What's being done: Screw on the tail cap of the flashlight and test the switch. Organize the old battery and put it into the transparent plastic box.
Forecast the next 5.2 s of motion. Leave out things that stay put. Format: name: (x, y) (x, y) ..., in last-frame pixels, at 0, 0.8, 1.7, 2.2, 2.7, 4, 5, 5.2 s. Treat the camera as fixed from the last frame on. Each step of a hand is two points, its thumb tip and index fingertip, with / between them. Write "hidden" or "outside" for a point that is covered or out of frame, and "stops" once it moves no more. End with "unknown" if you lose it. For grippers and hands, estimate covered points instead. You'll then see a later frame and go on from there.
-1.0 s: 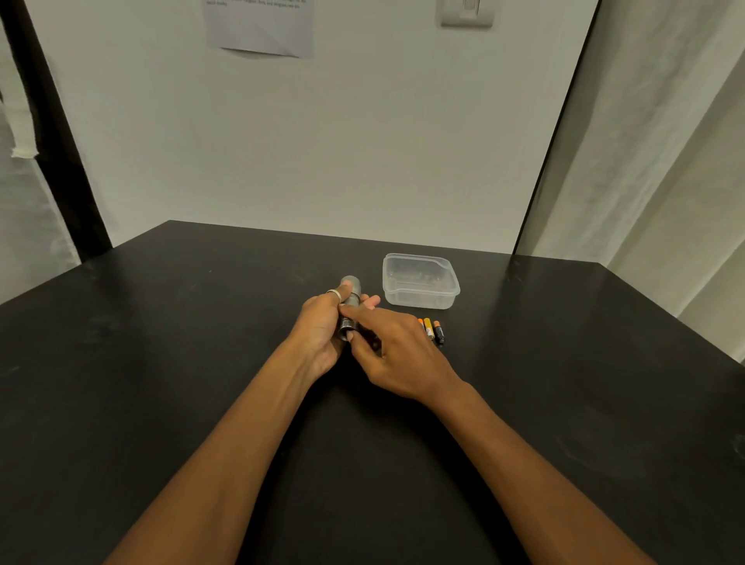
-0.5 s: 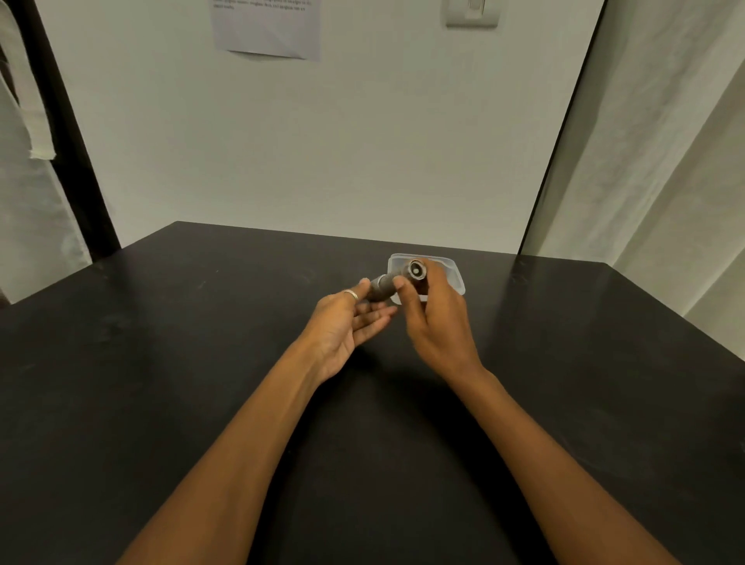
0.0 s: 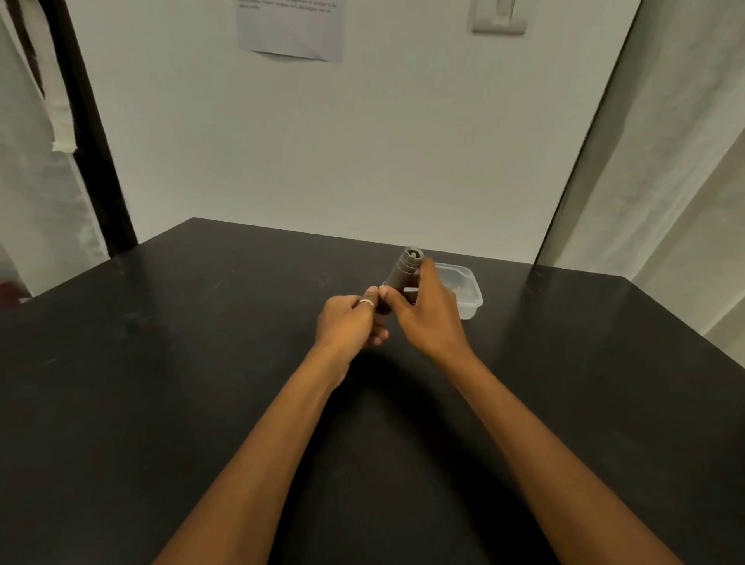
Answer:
gray metal flashlight: (399, 277) (328, 247) stops
orange and white battery: hidden hidden (442, 337) (436, 325) hidden (422, 280) stops
yellow and white battery: (449, 339) (449, 339) (449, 339) (449, 339) (449, 339) (448, 345) (420, 285) (420, 285)
black and copper battery: (456, 342) (456, 342) (456, 342) (456, 342) (456, 342) (456, 342) (456, 342) (452, 325)
left hand: (374, 289)/(383, 304) (316, 272)/(319, 257) (412, 312)/(410, 268) (406, 314)/(412, 288) (408, 316)/(413, 293) (413, 303)/(412, 292) (410, 311)/(412, 291) (412, 304)/(414, 291)
right hand: (384, 286)/(401, 273) (321, 255)/(327, 246) (443, 344)/(430, 322) (438, 332)/(429, 316) (426, 292)/(435, 283) (448, 349)/(432, 335) (452, 295)/(457, 296) (431, 345)/(452, 342)

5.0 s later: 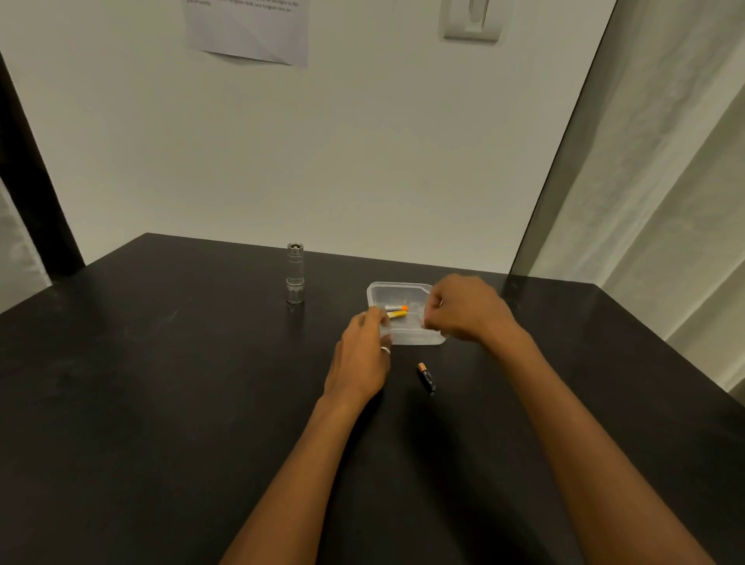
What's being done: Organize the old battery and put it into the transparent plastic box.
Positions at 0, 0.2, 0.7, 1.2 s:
black and copper battery: (426, 377) (424, 357) (420, 311) hidden
right hand: (430, 321)/(435, 323) (409, 377)/(431, 373) (424, 312)/(413, 310) (394, 317)/(389, 308)

